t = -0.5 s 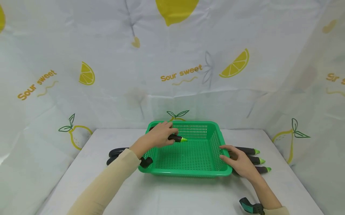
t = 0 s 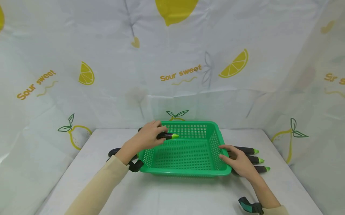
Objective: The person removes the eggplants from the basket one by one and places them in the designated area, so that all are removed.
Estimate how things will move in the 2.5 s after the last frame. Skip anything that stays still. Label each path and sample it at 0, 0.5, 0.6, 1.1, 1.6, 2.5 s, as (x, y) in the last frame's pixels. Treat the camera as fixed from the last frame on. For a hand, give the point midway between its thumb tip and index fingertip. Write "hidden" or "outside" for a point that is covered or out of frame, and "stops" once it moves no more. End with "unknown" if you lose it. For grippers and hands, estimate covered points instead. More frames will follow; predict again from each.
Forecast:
dark purple eggplant with green stem: (158, 135) (147, 137) (144, 137) (135, 141) (126, 146) (126, 157)
left hand: (170, 137) (159, 139) (156, 139) (143, 142) (135, 146) (133, 157)

